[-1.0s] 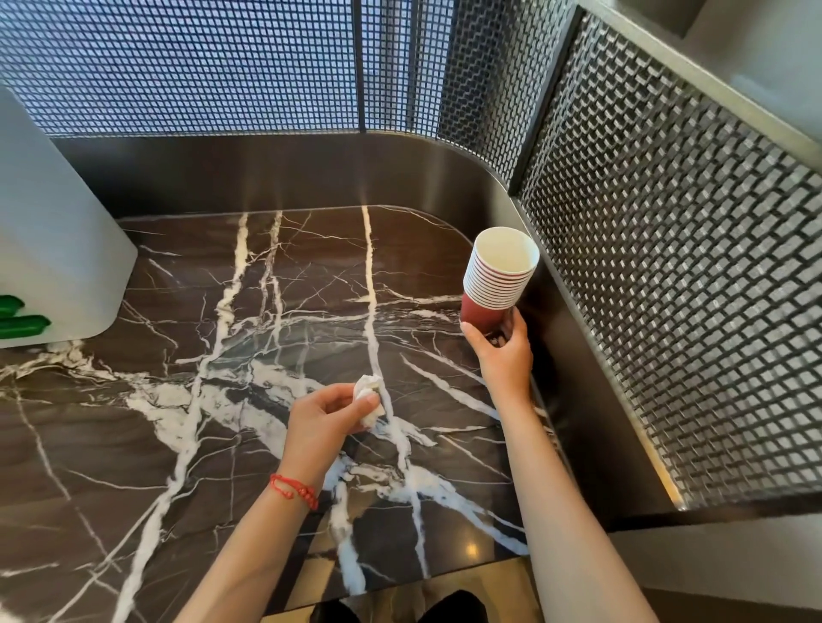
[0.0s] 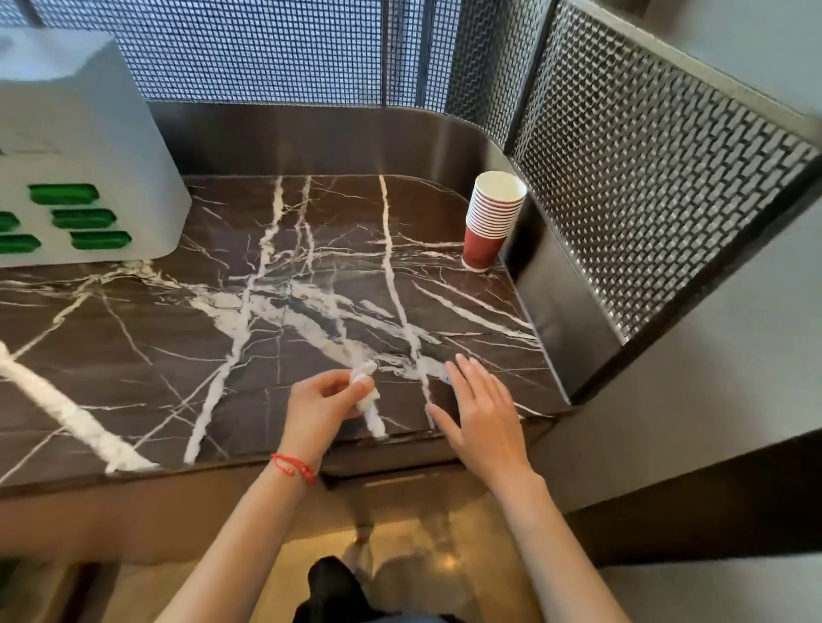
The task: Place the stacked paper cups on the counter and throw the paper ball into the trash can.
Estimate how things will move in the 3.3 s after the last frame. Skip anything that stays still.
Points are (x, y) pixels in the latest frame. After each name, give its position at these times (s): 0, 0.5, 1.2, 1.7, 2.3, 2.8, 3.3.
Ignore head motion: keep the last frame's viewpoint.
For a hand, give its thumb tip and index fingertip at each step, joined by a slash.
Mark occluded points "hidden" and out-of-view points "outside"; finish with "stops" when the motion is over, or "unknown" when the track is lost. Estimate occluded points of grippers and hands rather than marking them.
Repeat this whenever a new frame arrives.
crumpled white paper ball: (363, 382) (387, 538) (388, 504) (395, 483) (389, 454) hidden hidden
brown trash can flap: (392, 460) (392, 460) (404, 457) (403, 444) (405, 436) (403, 446) (406, 468)
left hand: (371, 379)/(373, 378) (394, 530)/(395, 530) (393, 498)/(394, 498) (398, 476)/(398, 479) (390, 449)/(389, 451) (395, 473)/(393, 469) (406, 526)/(389, 493)
right hand: (432, 406)/(449, 365) (456, 534)/(469, 484) (430, 499)/(437, 458) (429, 491)/(433, 452) (423, 480)/(429, 443) (427, 495)/(430, 456) (440, 531)/(452, 485)

